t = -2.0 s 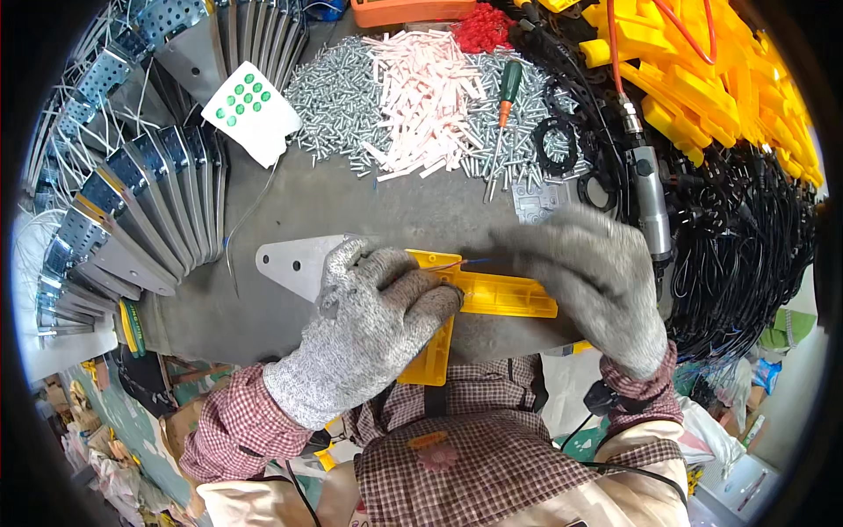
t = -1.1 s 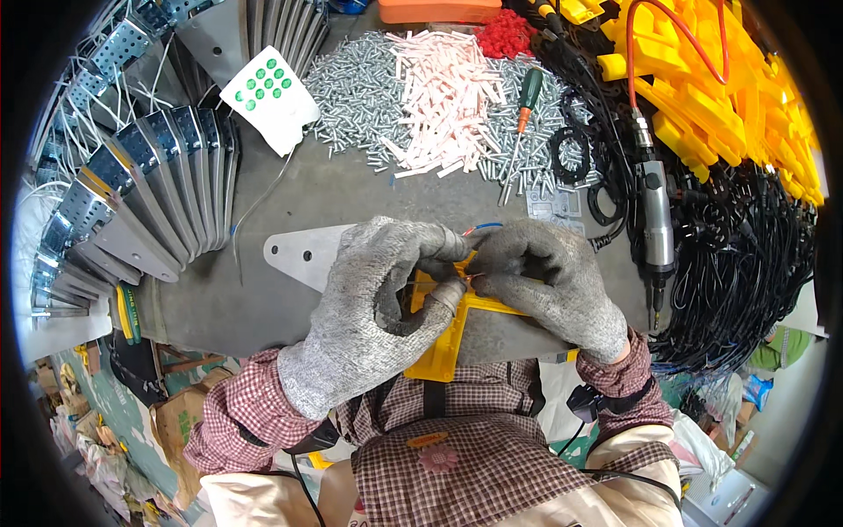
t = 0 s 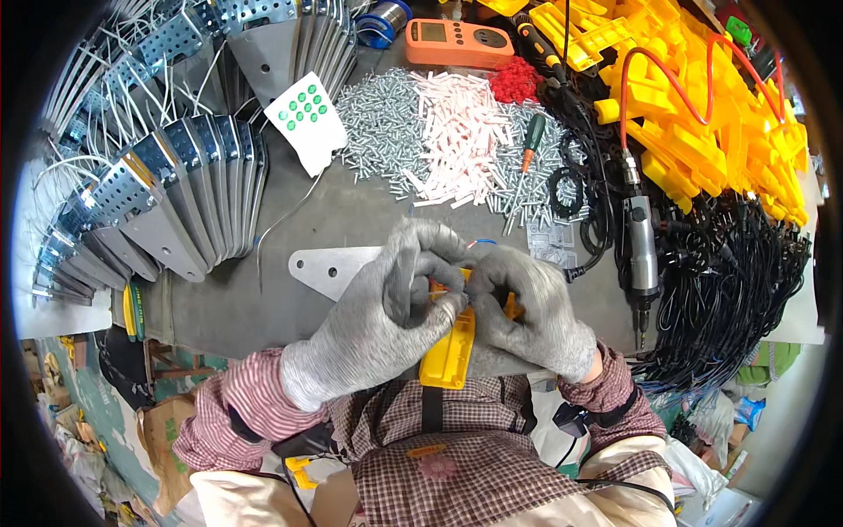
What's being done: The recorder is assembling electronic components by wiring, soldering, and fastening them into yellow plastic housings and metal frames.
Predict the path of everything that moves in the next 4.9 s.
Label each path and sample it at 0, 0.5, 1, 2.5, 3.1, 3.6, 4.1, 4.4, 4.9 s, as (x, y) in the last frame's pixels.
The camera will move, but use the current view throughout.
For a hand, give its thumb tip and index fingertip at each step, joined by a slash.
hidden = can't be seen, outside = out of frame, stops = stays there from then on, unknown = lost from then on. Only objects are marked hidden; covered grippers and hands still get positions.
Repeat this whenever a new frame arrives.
black and yellow soldering iron: (547, 55) (547, 55) (547, 55) (605, 37) (574, 150) (570, 151) (581, 145) (589, 164) (558, 187)
thin solder wire: (263, 237) (263, 237) (263, 237) (424, 215) (465, 249) (466, 249) (466, 244) (481, 267) (484, 284)
white sheet with green stickers: (307, 121) (307, 121) (307, 121) (350, 170) (353, 178) stops
black power cord: (580, 271) (583, 272) (593, 266) (551, 283) stops
left hand: (453, 303)/(452, 254) (457, 299)/(480, 271) (454, 282)/(462, 262) (423, 231)/(441, 226) (438, 240)/(463, 222) (442, 239)/(467, 221) (439, 232)/(465, 209) (443, 298)/(466, 270) (456, 307)/(489, 269)
right hand: (475, 300)/(476, 280) (480, 302)/(482, 271) (489, 302)/(479, 273) (566, 37)/(572, 31) (593, 95)/(570, 114) (591, 94)/(567, 111) (601, 93)/(581, 107) (612, 98)/(586, 113) (572, 117)/(550, 129)

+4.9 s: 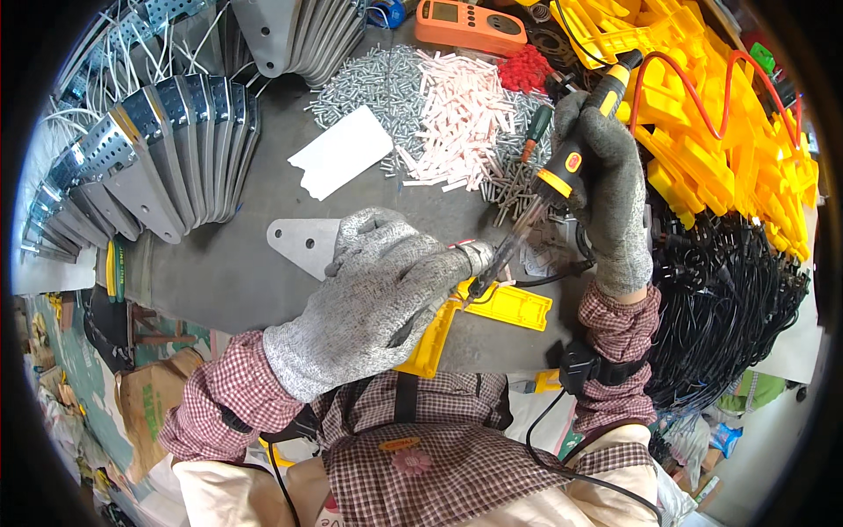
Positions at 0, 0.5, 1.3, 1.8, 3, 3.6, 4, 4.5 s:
yellow housing with metal heating plate: (436, 292) (436, 292) (436, 292) (436, 292) (436, 292) (449, 279) (451, 278) (417, 262)
black and yellow soldering iron: (557, 179) (555, 176) (566, 42) stops
thin solder wire: (468, 274) (467, 273) (265, 209) stops
black power cord: (540, 281) (540, 281) (576, 250) (597, 231) (603, 270) (585, 283) (585, 283) (587, 269)
left hand: (435, 295)/(474, 258) (433, 296)/(473, 257) (527, 307)/(548, 270) (516, 284)/(520, 267) (425, 286)/(465, 251) (423, 291)/(450, 269) (430, 292)/(458, 263) (414, 335)/(418, 281)
right hand: (579, 108)/(555, 118) (575, 106)/(553, 115) (552, 41)/(558, 20) (551, 260)/(546, 222) (483, 240)/(489, 239) (475, 230)/(486, 225) (470, 233)/(482, 226) (587, 152)/(569, 117)

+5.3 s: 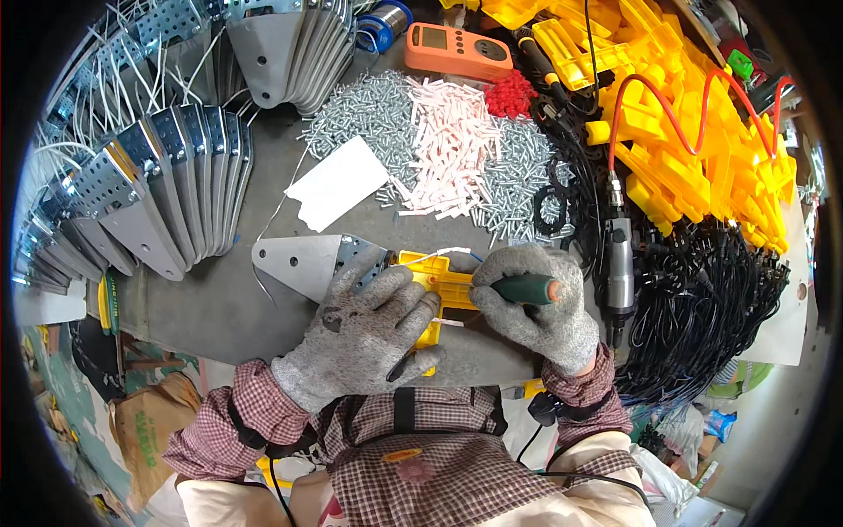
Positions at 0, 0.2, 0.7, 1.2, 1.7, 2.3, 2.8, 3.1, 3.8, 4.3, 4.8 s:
yellow housing with metal heating plate: (421, 283) (422, 297) (434, 346) (434, 346) (413, 282) (412, 291) (420, 289) (416, 288) (408, 290) (413, 296) (418, 290)
green and orange screwdriver: (507, 289) (480, 290) (499, 244) (516, 201) (529, 163) stops
black power cord: (580, 257) (580, 257) (580, 257) (580, 257) (563, 282) (548, 299) (542, 288) (558, 276) (563, 279) stops
left hand: (426, 359)/(425, 307) (441, 348)/(435, 281) (639, 288)/(700, 194) (619, 272)/(670, 148) (413, 357)/(440, 308) (399, 334)/(414, 307) (411, 339)/(427, 307) (407, 322)/(433, 296) (434, 385)/(422, 320) (440, 385)/(426, 327) (448, 380)/(430, 325)
right hand: (461, 309)/(473, 274) (445, 309)/(450, 282) (434, 294)/(426, 246) (451, 266)/(446, 240) (551, 285)/(554, 264) (532, 317)/(528, 290) (540, 312)/(532, 287) (499, 312)/(489, 291) (507, 261)/(475, 249) (605, 69)/(594, 47) (685, 75)/(663, 50)

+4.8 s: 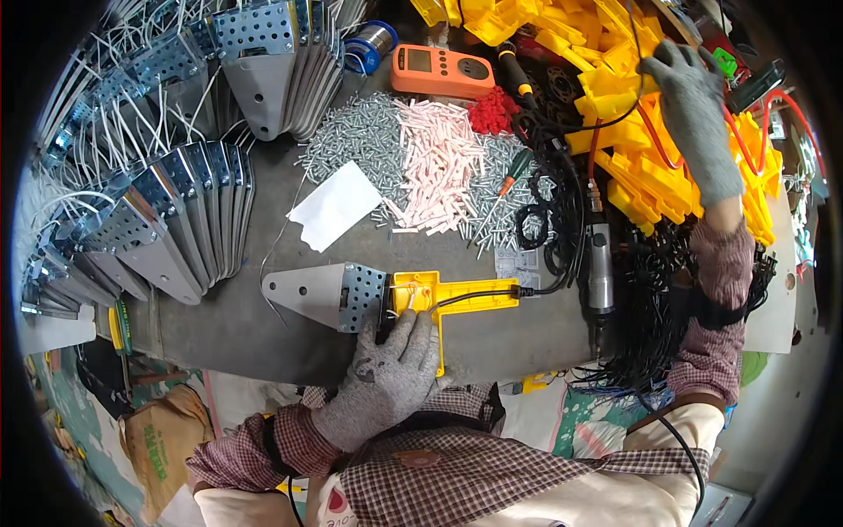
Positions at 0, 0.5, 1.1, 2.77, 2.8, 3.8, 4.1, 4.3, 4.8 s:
yellow housing with metal heating plate: (415, 299) (417, 291) (418, 285) (391, 288) (391, 288) (391, 288) (391, 288) (391, 288) (401, 313)
yellow plastic housing cover: hidden (738, 312) (480, 325) (439, 307) (439, 307) (439, 307) (439, 307) (439, 307) (433, 324)
left hand: (446, 380)/(428, 330) (447, 373)/(432, 320) (441, 377)/(437, 324) (392, 265)/(401, 244) (400, 305)/(415, 285) (369, 224)/(361, 195) (352, 160)/(351, 139) (340, 158)/(353, 134) (497, 273)/(497, 262)
right hand: (668, 84)/(647, 61) (691, 292)/(663, 234) (479, 298)/(497, 256) (405, 144)/(411, 136) (406, 149)/(411, 141) (429, 214)/(426, 197) (374, 145)/(373, 133) (388, 131)/(393, 122) (513, 305)/(513, 287)

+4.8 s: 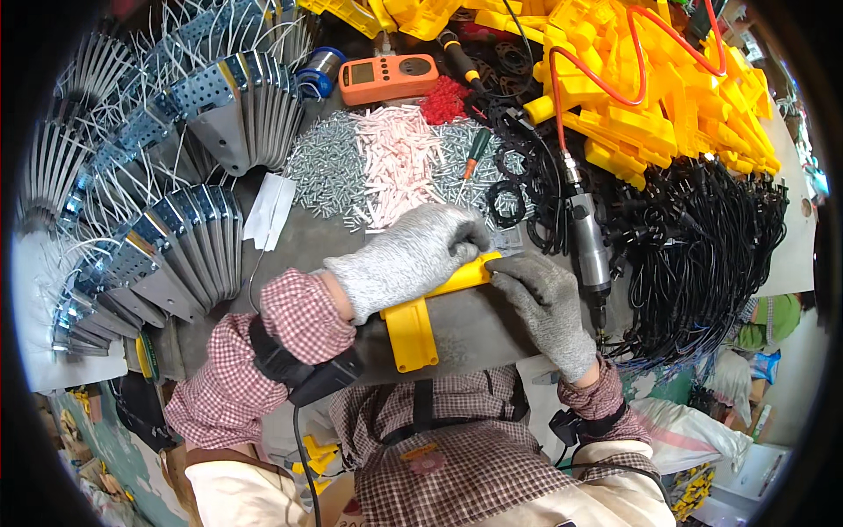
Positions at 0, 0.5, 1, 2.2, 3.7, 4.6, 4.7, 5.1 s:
yellow housing with metal heating plate: (395, 311) (386, 307) (387, 305) (372, 294) (362, 299) (370, 293) (382, 290) (379, 278)
yellow plastic housing cover: (414, 314) (417, 329) (416, 331) (411, 294) (404, 296) (406, 295) (415, 293) (424, 331)
silver pneumatic screwdriver: (589, 242) (589, 242) (589, 242) (589, 242) (589, 242) (582, 236) (600, 232) (624, 215)
left hand: (475, 255)/(475, 245) (470, 293)/(486, 258) (467, 290)/(482, 251) (368, 224)/(379, 213) (350, 234)/(365, 213) (370, 295)/(375, 244) (407, 297)/(414, 232) (483, 289)/(482, 251)
right hand: (497, 285)/(494, 267) (487, 294)/(493, 281) (482, 301)/(487, 281) (489, 288)/(493, 273) (478, 293)/(482, 254) (575, 265)/(601, 221) (591, 258)/(619, 214) (660, 244)/(640, 144)

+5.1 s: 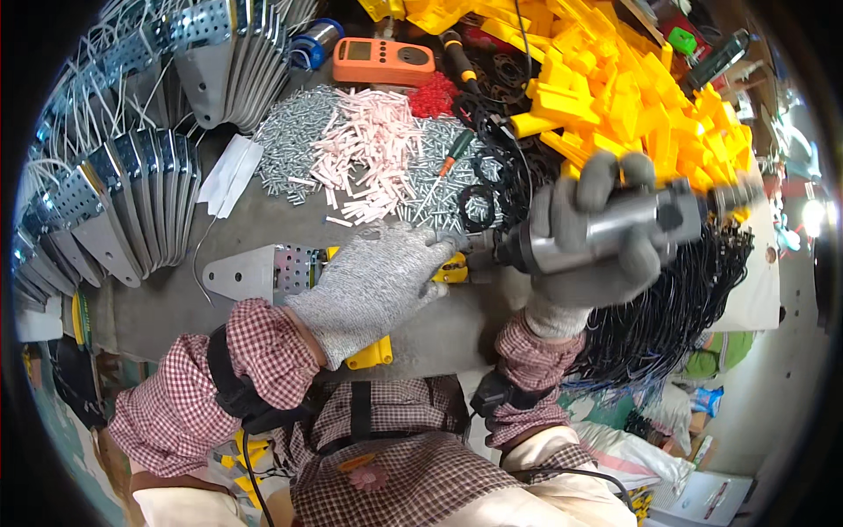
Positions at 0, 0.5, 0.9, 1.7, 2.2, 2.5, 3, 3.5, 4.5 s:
yellow housing with metal heating plate: (329, 269) (327, 271) (327, 276) (344, 266) (360, 255) (361, 261) (341, 283) (342, 326) (375, 336)
yellow plastic housing cover: (375, 329) (377, 335) (379, 338) (393, 340) (408, 322) (412, 325) (368, 306) (381, 335) (343, 332)
silver pneumatic screwdriver: (613, 227) (583, 257) (595, 250) (606, 377) (459, 502) (476, 436) (382, 181) (570, 260) (568, 272)
black power cord: (519, 217) (519, 217) (519, 217) (519, 217) (519, 217) (519, 217) (516, 250) (510, 293) (198, 401)
left hand: (441, 292)/(444, 252) (437, 292)/(444, 244) (438, 299)/(444, 247) (441, 299)/(434, 261) (441, 274)/(435, 264) (446, 283)/(436, 260) (374, 299)/(365, 262) (370, 342)/(364, 283) (314, 365)/(332, 379)
right hand: (647, 257)/(639, 160) (601, 323)/(551, 229) (663, 274)/(634, 188) (675, 422)/(637, 327) outside/(443, 510) (518, 477)/(466, 427) (336, 275)/(337, 170) (564, 240)/(575, 224) (469, 228)/(458, 214)

